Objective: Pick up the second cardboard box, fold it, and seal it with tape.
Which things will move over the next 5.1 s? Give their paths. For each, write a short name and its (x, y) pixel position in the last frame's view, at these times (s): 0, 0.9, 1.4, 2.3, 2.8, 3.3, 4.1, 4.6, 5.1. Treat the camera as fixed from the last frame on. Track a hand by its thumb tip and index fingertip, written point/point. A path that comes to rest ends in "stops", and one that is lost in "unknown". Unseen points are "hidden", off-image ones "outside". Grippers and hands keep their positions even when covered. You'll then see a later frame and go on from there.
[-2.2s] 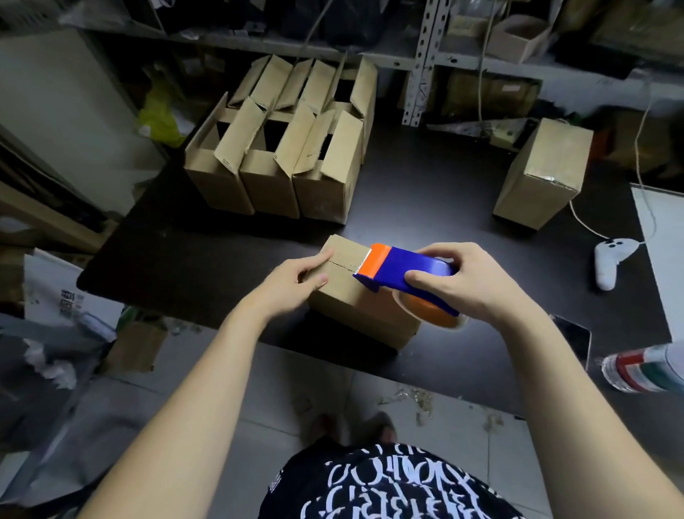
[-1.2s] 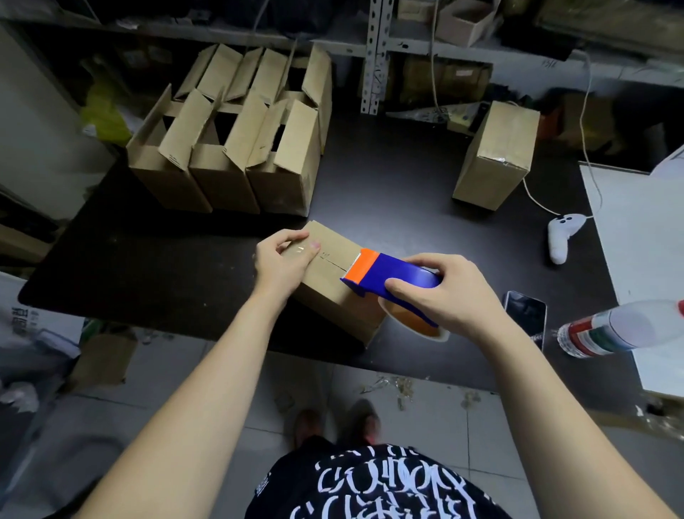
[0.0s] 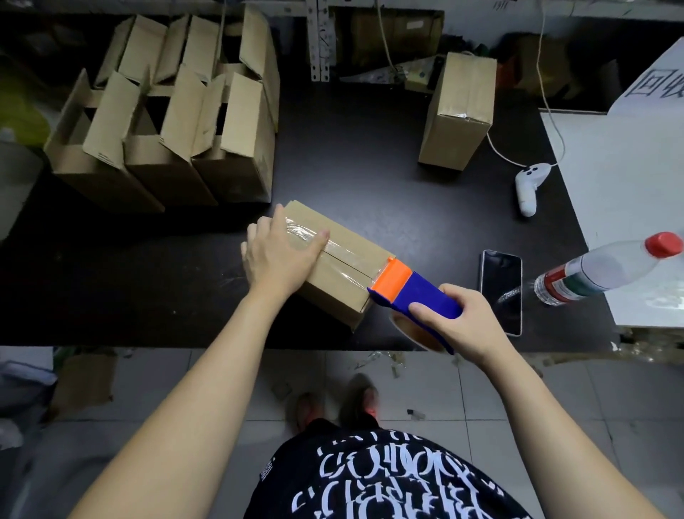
small cardboard box with closed flaps: (332, 262) (339, 263) (339, 263) (335, 259) (336, 240) (333, 232) stops
blue and orange tape dispenser: (417, 301) (430, 331) (427, 326) (417, 305) (431, 278) (403, 251) (383, 260) (387, 261) (413, 299)
left hand: (323, 227)/(278, 207) (332, 227)/(288, 202) (332, 228)/(289, 203) (338, 241)/(277, 205) (315, 230)/(287, 228) (313, 218)/(304, 219) (355, 215)/(361, 228) (359, 207)/(362, 216) (339, 181)/(341, 183)
right hand: (412, 308)/(434, 317) (426, 335)/(432, 342) (418, 332)/(435, 342) (402, 301)/(438, 321) (421, 274)/(438, 305) (390, 272)/(404, 267) (367, 287)/(396, 274) (374, 286)/(403, 280) (399, 315)/(418, 318)

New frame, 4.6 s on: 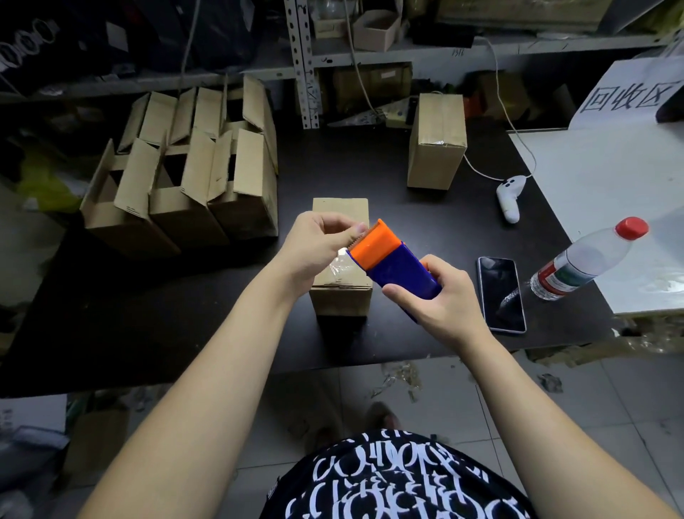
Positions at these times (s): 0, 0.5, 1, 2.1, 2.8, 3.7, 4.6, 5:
blue and orange tape dispenser: (393, 265) (420, 302) (425, 296) stops
left hand: (363, 224)/(365, 232) (343, 204)/(345, 205) (369, 209)/(370, 207) (334, 210)/(336, 218) (283, 261)/(285, 269) (293, 281)/(294, 290) (304, 293)/(308, 277) (312, 293)/(318, 282)
right hand: (384, 289)/(409, 282) (409, 318)/(427, 320) (421, 305)/(442, 327) (345, 257)/(326, 234) (377, 283)/(380, 280) (381, 280)/(386, 286) (376, 295)/(378, 287) (368, 299)/(373, 280)

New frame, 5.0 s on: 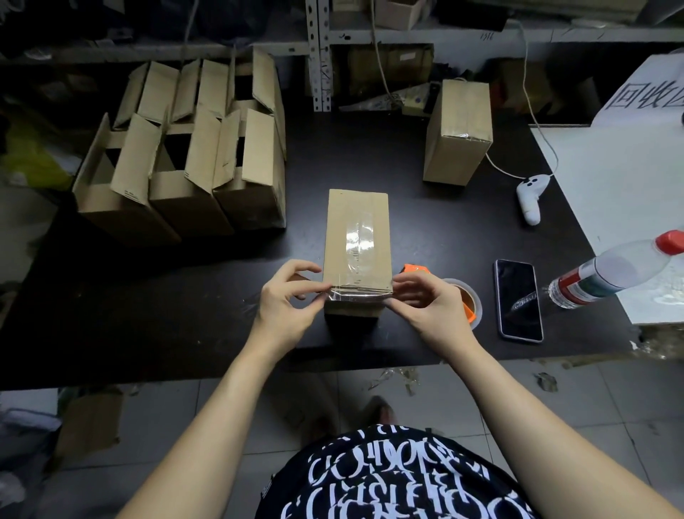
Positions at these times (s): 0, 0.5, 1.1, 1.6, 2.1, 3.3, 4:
small cardboard box with closed flaps: (358, 253) (356, 251) (359, 252) (357, 251) (354, 243) (377, 147) (361, 186)
left hand: (326, 295)/(333, 284) (327, 292)/(331, 287) (329, 292)/(332, 295) (330, 296)/(328, 290) (332, 295)/(326, 269) (364, 174)/(367, 192) (321, 185)/(302, 166)
right hand: (385, 304)/(392, 285) (394, 290)/(389, 281) (391, 291)/(391, 288) (388, 298)/(393, 281) (381, 294)/(389, 276) (414, 172)/(409, 171) (394, 189)/(409, 177)

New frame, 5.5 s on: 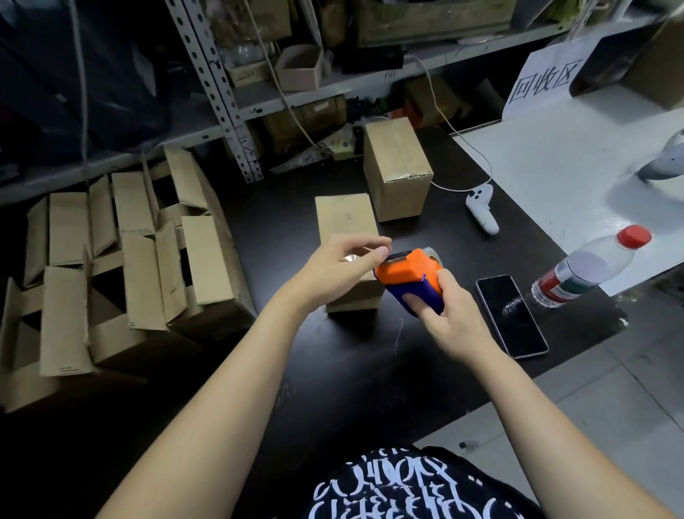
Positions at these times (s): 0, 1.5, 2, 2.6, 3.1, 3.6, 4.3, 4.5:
blue and orange tape dispenser: (414, 279) (428, 299) (446, 292) (428, 311) stops
left hand: (385, 248)/(392, 243) (386, 192)/(388, 196) (418, 246)/(417, 255) (371, 216)/(371, 215) (314, 228)/(315, 230) (300, 272)/(301, 275) (304, 279)/(302, 282) (303, 282)/(301, 284)
right hand: (405, 297)/(423, 292) (428, 305)/(441, 326) (444, 274)/(453, 304) (405, 256)/(383, 229) (378, 287)/(383, 292) (392, 285)/(399, 280) (400, 270)/(408, 263) (396, 268)/(406, 262)

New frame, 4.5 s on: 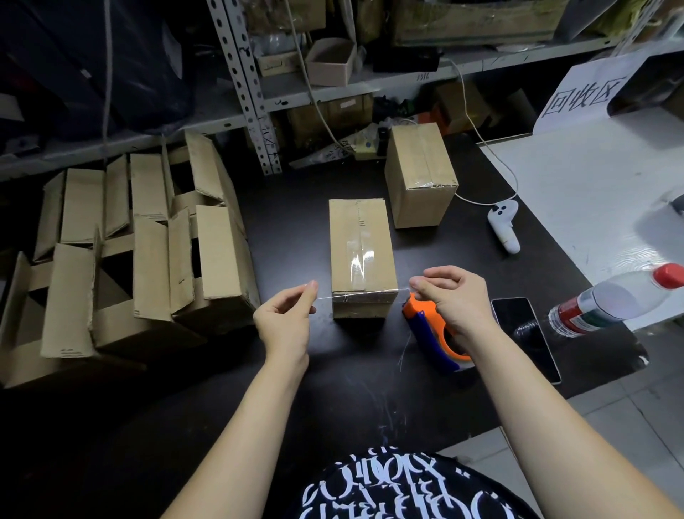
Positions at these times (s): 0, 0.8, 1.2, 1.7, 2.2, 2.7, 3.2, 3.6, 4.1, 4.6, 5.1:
left hand: (314, 286)/(311, 288) (326, 294)/(328, 303) (314, 295)/(325, 312) (318, 301)/(327, 291) (331, 294)/(334, 288) (328, 301)/(332, 294) (332, 310)/(323, 286) (328, 311)/(331, 313) (320, 299)/(321, 294) (329, 296)/(320, 277) (339, 292)/(336, 278)
right hand: (412, 282)/(422, 275) (398, 288)/(404, 284) (390, 300)/(395, 300) (395, 300)/(393, 291) (385, 300)/(383, 294) (389, 300)/(386, 289) (394, 302)/(392, 285) (389, 308)/(393, 286) (384, 303)/(385, 292) (388, 300)/(391, 281) (376, 292)/(386, 276)

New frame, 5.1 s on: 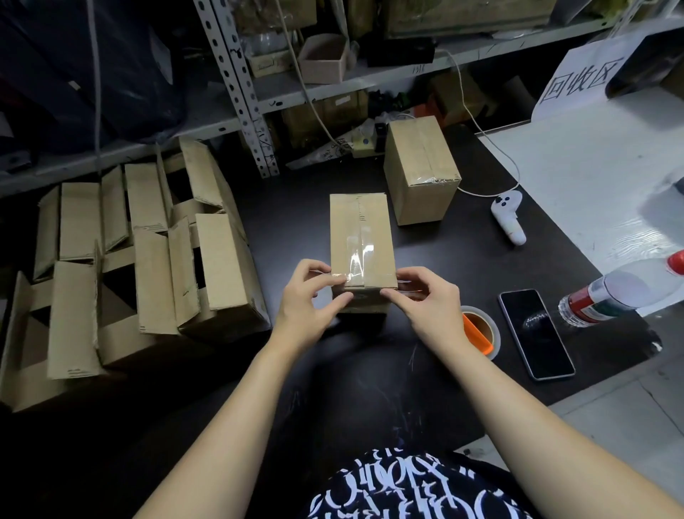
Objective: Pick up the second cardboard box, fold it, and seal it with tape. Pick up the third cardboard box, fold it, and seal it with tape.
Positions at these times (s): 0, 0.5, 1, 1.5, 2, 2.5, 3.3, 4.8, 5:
small cardboard box with closed flaps: (362, 251) (361, 251) (361, 248) (361, 230) (362, 193) (363, 183) stops
small cardboard box with open flaps: (217, 277) (217, 277) (217, 277) (217, 277) (217, 277) (217, 277) (219, 277) (329, 374) (331, 380)
left hand: (347, 295)/(343, 280) (339, 294)/(339, 274) (332, 295)/(337, 270) (346, 253)/(339, 247) (355, 212)/(344, 208) (341, 205)/(328, 193) (221, 327)/(205, 302) (356, 437)/(346, 447) (302, 443)/(295, 443)
right hand: (384, 293)/(393, 276) (389, 296)/(395, 281) (389, 293)/(395, 280) (386, 249)/(390, 250) (390, 205)/(396, 205) (399, 193)/(402, 185) (248, 312)/(244, 288) (383, 401)/(406, 364) (384, 421)/(405, 380)

